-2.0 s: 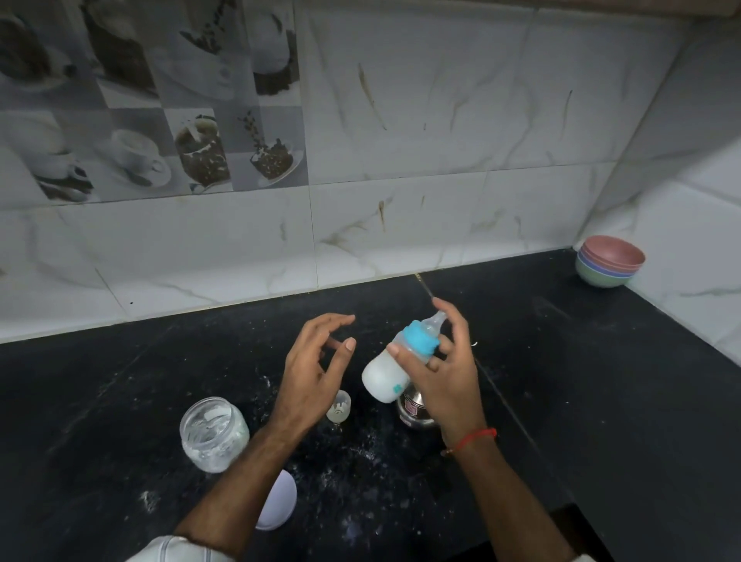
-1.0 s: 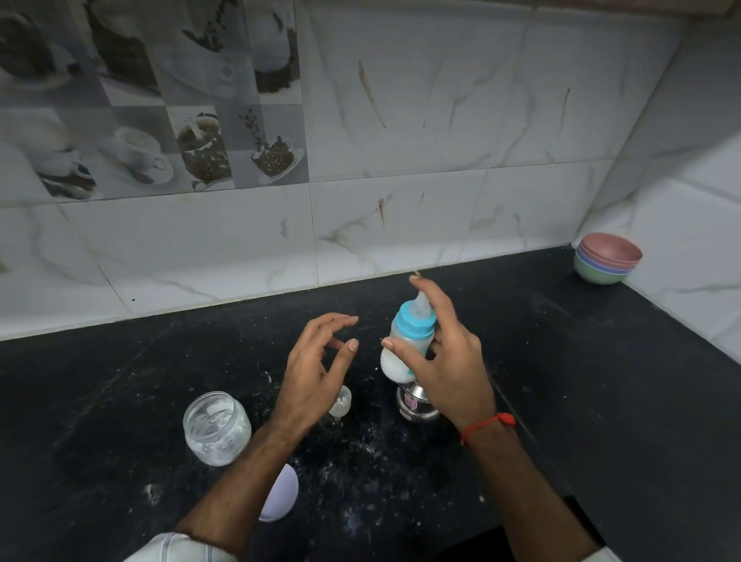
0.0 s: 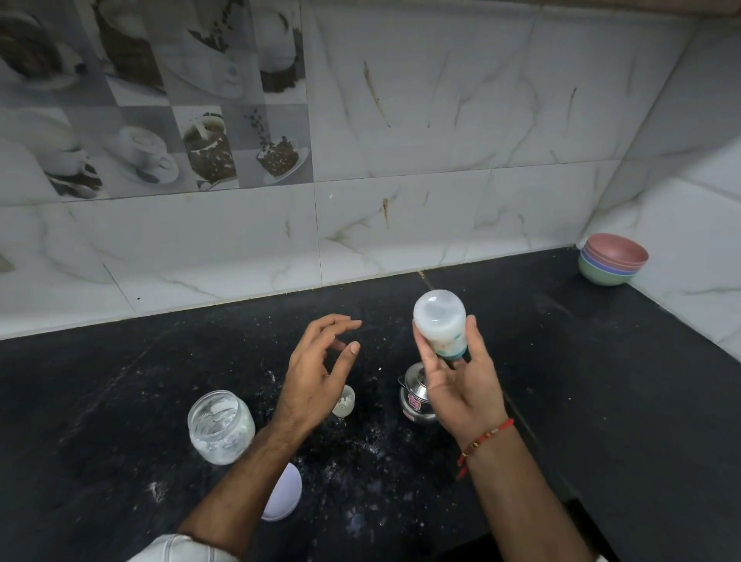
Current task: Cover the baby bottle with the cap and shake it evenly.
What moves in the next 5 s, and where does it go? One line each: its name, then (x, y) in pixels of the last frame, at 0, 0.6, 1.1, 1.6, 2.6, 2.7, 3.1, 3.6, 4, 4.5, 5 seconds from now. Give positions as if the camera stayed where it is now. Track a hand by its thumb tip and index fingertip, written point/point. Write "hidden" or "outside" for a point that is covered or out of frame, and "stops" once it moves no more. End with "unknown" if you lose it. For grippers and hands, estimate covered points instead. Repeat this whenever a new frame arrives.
baby bottle with blue collar: (442, 324) (416, 343) (429, 341) (412, 345) (424, 341) (418, 345) (410, 352) (419, 331) (412, 326) (385, 356) (424, 336)
right hand: (462, 317)/(433, 319) (395, 344)/(428, 286) (449, 332)/(422, 333) (391, 346)/(418, 293) (433, 319)/(474, 290) (404, 343)/(442, 287) (394, 350)/(425, 291) (424, 317)/(477, 284) (441, 315)/(436, 309) (365, 361)/(373, 294) (447, 325)/(425, 326)

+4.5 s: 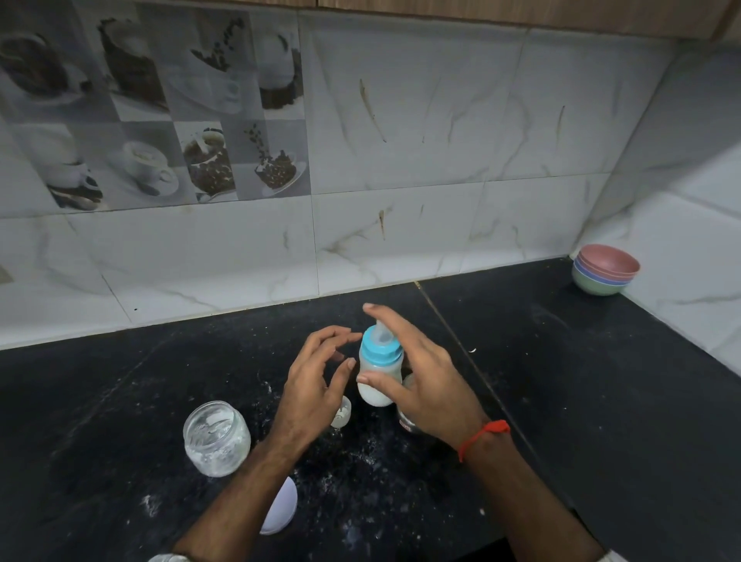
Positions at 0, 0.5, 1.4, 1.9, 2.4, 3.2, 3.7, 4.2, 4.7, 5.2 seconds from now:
baby bottle with blue collar: (380, 365) (419, 345) (402, 354) (421, 333) (403, 335) (408, 279) (412, 294) (409, 286) (416, 284) (410, 287)
left hand: (350, 362)/(357, 333) (338, 362)/(353, 335) (340, 358)/(352, 328) (348, 352)/(360, 325) (404, 357)/(391, 320) (365, 290)/(375, 257) (374, 302)/(389, 291) (374, 294)/(379, 277) (377, 292)/(386, 275) (371, 294)/(385, 277)
right hand: (360, 370)/(369, 304) (441, 334)/(421, 336) (382, 366)/(422, 303) (398, 347)/(446, 293) (404, 322)/(440, 269) (433, 254)/(460, 201) (432, 256)/(455, 208) (436, 264)/(453, 207) (446, 252)/(460, 202) (432, 260)/(454, 202)

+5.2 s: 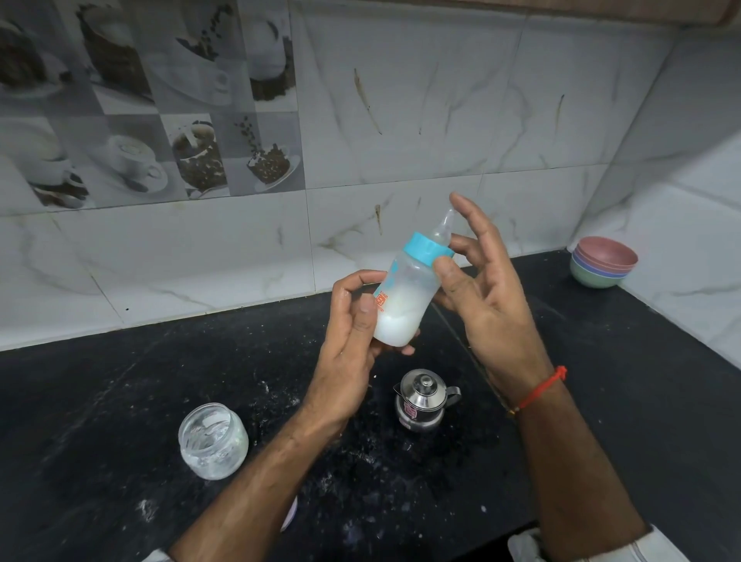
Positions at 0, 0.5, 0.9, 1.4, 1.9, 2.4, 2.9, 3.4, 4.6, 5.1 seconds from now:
baby bottle with blue collar: (410, 286) (415, 317) (409, 344) (421, 333) (404, 357) (451, 328) (406, 368) (398, 387) (405, 322) (375, 346)
left hand: (370, 295)/(383, 276) (361, 302)/(386, 286) (331, 308)/(346, 298) (330, 319)/(341, 310) (326, 322)/(345, 314) (325, 324)/(343, 316) (328, 324)/(344, 314) (334, 333)/(351, 326) (363, 338)/(379, 327) (328, 364)/(330, 341)
right hand: (433, 258)/(456, 197) (439, 293)/(446, 283) (415, 326)/(458, 297) (453, 314)/(447, 307) (380, 359)/(405, 295) (480, 318)/(451, 319) (384, 366)/(414, 314) (390, 377)/(418, 332) (398, 307)/(434, 247) (359, 342)/(377, 288)

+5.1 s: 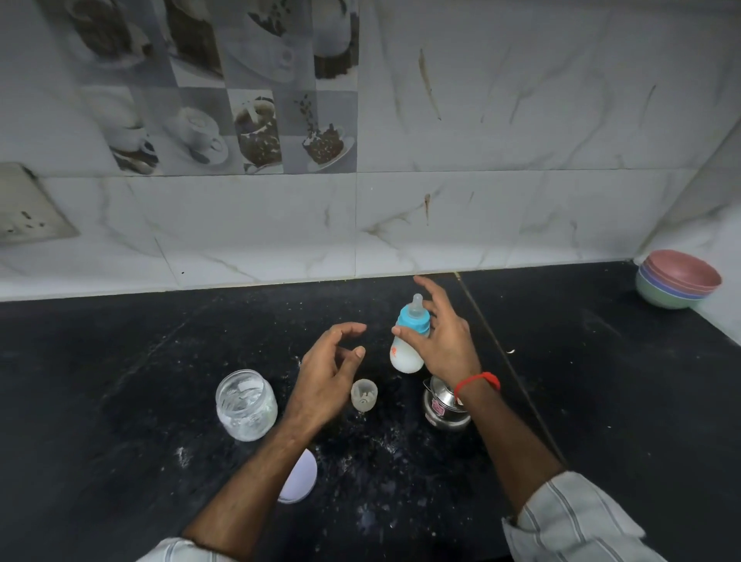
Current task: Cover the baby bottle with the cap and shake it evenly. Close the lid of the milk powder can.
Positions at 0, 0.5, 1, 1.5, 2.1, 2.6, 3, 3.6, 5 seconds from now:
baby bottle with blue collar: (410, 337) (396, 347) (385, 353) stops
clear milk powder jar: (245, 406) (245, 406) (245, 406) (232, 405) (242, 399) (285, 404) (297, 418) (295, 428) (316, 371)
round lavender jar lid: (298, 477) (298, 477) (298, 477) (277, 487) (296, 414) (307, 376) (329, 399) (326, 403) (310, 354)
left hand: (360, 349)/(364, 326) (338, 358)/(343, 342) (303, 361)/(302, 338) (257, 440)/(219, 382) (288, 428)/(255, 371) (324, 437)/(295, 353) (324, 456)/(312, 349) (328, 474)/(323, 350) (334, 390)/(292, 353)
right hand: (394, 331)/(418, 278) (384, 346)/(391, 327) (366, 348)/(370, 323) (282, 489)/(271, 450) (290, 418)/(307, 383) (308, 399)/(321, 345) (340, 430)/(325, 363) (309, 401)/(347, 389) (480, 412)/(481, 404)

